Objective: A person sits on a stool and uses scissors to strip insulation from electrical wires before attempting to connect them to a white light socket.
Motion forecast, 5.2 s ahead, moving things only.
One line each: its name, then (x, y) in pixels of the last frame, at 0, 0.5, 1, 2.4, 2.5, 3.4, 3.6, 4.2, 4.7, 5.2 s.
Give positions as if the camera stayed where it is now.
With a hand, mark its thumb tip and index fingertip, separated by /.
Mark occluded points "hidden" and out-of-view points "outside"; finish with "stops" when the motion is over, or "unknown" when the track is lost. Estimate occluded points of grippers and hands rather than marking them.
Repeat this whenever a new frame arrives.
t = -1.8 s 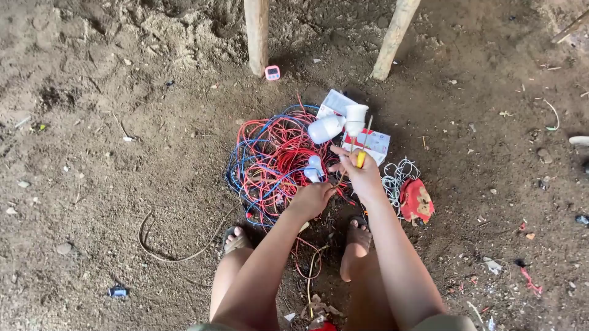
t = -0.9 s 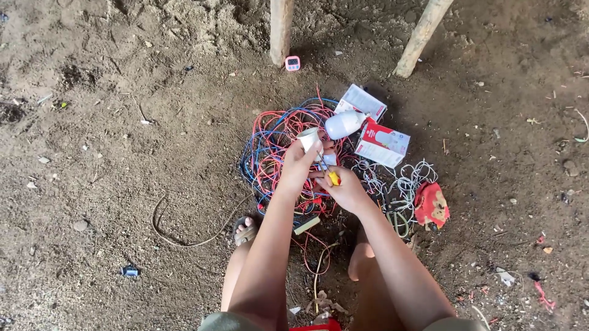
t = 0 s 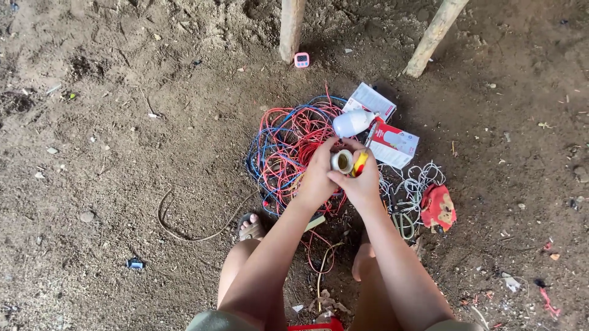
white light socket with yellowish cord: (342, 162) (335, 167) (332, 171) (334, 172) (335, 172) (327, 187) (326, 188) (333, 174) (324, 184) (335, 170)
yellow-handled screwdriver: (362, 161) (353, 174) (349, 179) (351, 177) (350, 177) (339, 186) (340, 185) (348, 169) (333, 184) (360, 166)
left hand: (340, 169)/(336, 136) (341, 168)/(331, 130) (344, 170)/(337, 137) (356, 182)/(354, 160) (349, 181)/(346, 163) (336, 205)/(329, 189) (327, 201)/(328, 191) (329, 179)/(327, 173) (317, 201)/(317, 191) (336, 186)/(326, 164)
right hand: (328, 174)/(352, 164) (319, 178)/(348, 177) (320, 179)/(346, 182) (325, 181)/(348, 179) (324, 181)/(348, 179) (321, 201)/(337, 189) (320, 206)/(332, 184) (328, 183)/(346, 177) (328, 194)/(332, 184) (339, 173)/(353, 173)

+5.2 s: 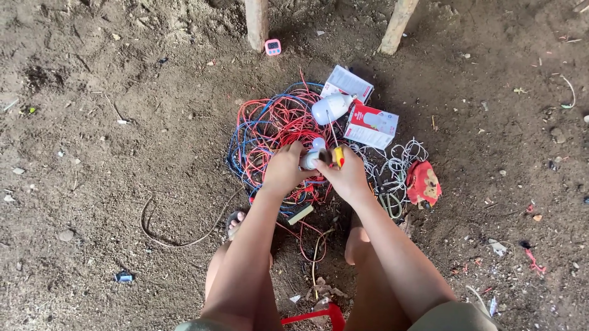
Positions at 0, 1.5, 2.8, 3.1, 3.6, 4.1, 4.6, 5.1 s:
yellow-handled screwdriver: (338, 154) (322, 163) (325, 163) (326, 162) (330, 158) (332, 155) stops
left hand: (316, 177)/(304, 156) (311, 174)/(312, 154) (312, 177)/(311, 156) (312, 173)/(311, 153) (311, 172)/(307, 151) (316, 171)/(308, 156) (305, 168)/(312, 146) (306, 167)/(308, 148)
right hand: (317, 163)/(332, 162) (309, 171)/(324, 172) (313, 171)/(326, 171) (312, 170)/(326, 169) (312, 170)/(329, 167) (311, 163)/(330, 164) stops

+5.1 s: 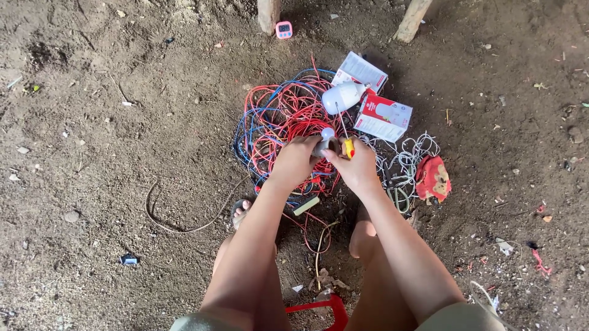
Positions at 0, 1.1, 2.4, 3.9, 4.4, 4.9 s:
white light socket with yellowish cord: (326, 148) (327, 148) (328, 152) (351, 138) (390, 127) (426, 121)
yellow-handled screwdriver: (349, 145) (349, 146) (348, 155) (378, 148) (421, 141) (454, 142)
small white socket cap: hidden hidden hidden (304, 160) (290, 156) (277, 155)
left hand: (317, 160)/(320, 140) (321, 158)/(317, 139) (331, 164)/(329, 145) (307, 177)/(306, 155) (293, 170)/(290, 151) (279, 167)/(275, 151)
right hand: (324, 152)/(342, 155) (324, 150)/(344, 155) (332, 160)/(347, 164) (356, 147)/(367, 157) (401, 133)/(409, 147) (436, 129)/(437, 138)

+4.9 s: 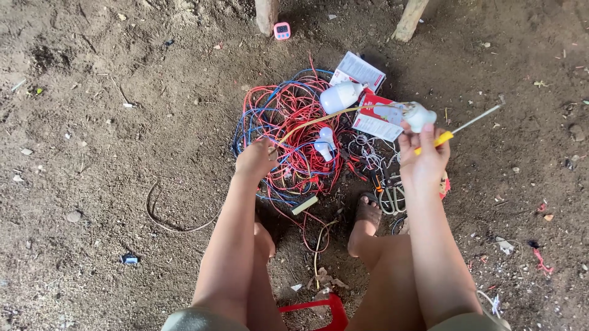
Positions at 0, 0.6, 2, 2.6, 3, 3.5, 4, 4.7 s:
white light socket with yellowish cord: (418, 117) (453, 118) (414, 119) (394, 117) (395, 115) (384, 119) (364, 126) (316, 99)
yellow-handled screwdriver: (445, 137) (471, 144) (437, 137) (421, 128) (422, 125) (414, 125) (408, 143) (337, 186)
small white socket cap: (272, 153) hidden hidden hidden (284, 169) hidden hidden (287, 179)
left hand: (275, 165)/(271, 149) (235, 162)/(227, 156) (256, 186)/(255, 185) (294, 178)/(285, 181) (286, 171)/(277, 173) (326, 112)/(340, 122) (330, 143)/(342, 148) (288, 124)/(292, 116)
right hand: (428, 125)/(429, 134) (469, 127)/(460, 128) (430, 121)/(423, 125) (407, 117)/(402, 123) (408, 112)/(405, 121) (397, 112)/(401, 127) (421, 119)/(403, 137) (340, 189)/(342, 191)

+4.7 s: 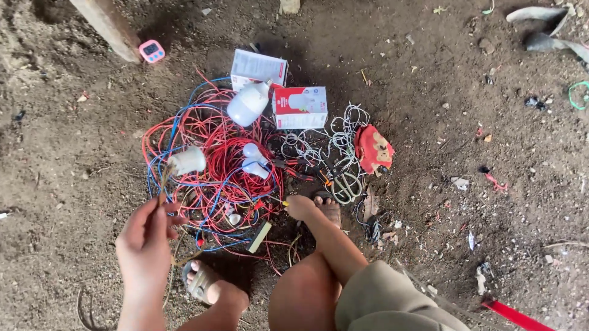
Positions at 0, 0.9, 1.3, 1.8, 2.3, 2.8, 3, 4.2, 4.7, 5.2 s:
white light socket with yellowish cord: (187, 161) (160, 164) (172, 164) (172, 160) (171, 163) (85, 191) outside outside (35, 279) (111, 215)
yellow-handled screwdriver: (284, 203) (266, 196) stops
large scissors with gray-green handles: (339, 178) (339, 178) (338, 178) (340, 181) (337, 175) (316, 140) (298, 130) (205, 247) (221, 219) (244, 187)
left hand: (160, 214)/(164, 198) (150, 216)/(151, 202) (157, 213)/(160, 199) (159, 211)/(159, 198) (153, 211)/(160, 197) (105, 252)/(111, 225) (96, 267)/(96, 265) (45, 276)/(44, 275) (99, 258)/(101, 248) (130, 236)/(146, 212)
right hand: (286, 209)/(290, 208) (347, 192)/(348, 186) (349, 194)/(349, 187) (348, 191)/(354, 190) (334, 192)/(356, 193) (314, 172)/(295, 183) (312, 219)/(249, 222) (199, 312)/(199, 317) (219, 276)/(209, 288) (245, 247)/(234, 256)

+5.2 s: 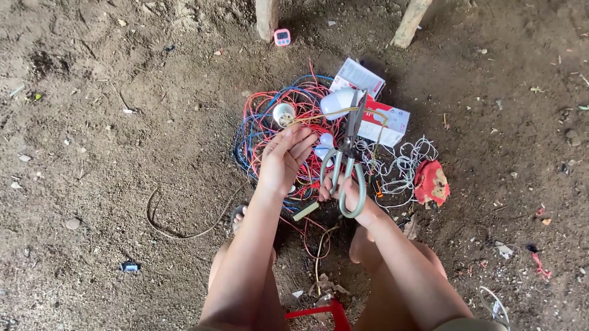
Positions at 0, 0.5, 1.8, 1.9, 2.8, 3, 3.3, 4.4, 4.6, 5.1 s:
white light socket with yellowish cord: (284, 115) (296, 123) (256, 169) (257, 167) hidden hidden hidden (254, 172) (251, 168) (242, 173)
large scissors with gray-green handles: (348, 147) (352, 147) (323, 168) (322, 171) (321, 173) (322, 172) (325, 168) (324, 172) (322, 173) (319, 174)
left hand: (291, 132)/(300, 125) (302, 136)/(307, 133) (298, 142)/(302, 138) (296, 144)/(301, 139) (289, 145)/(298, 150) (275, 139)/(286, 143) (270, 140)/(283, 144) (291, 142)/(300, 133) (288, 142)/(296, 136) (294, 145)/(295, 137)
right hand: (350, 178)/(328, 189) (355, 178)/(332, 188) (325, 194)/(321, 200) (324, 196)/(322, 197) (320, 198)/(324, 202) (323, 195)/(322, 198) (328, 193)/(326, 198) (325, 197)/(324, 191) (322, 196)/(321, 191) (321, 199)/(323, 199)

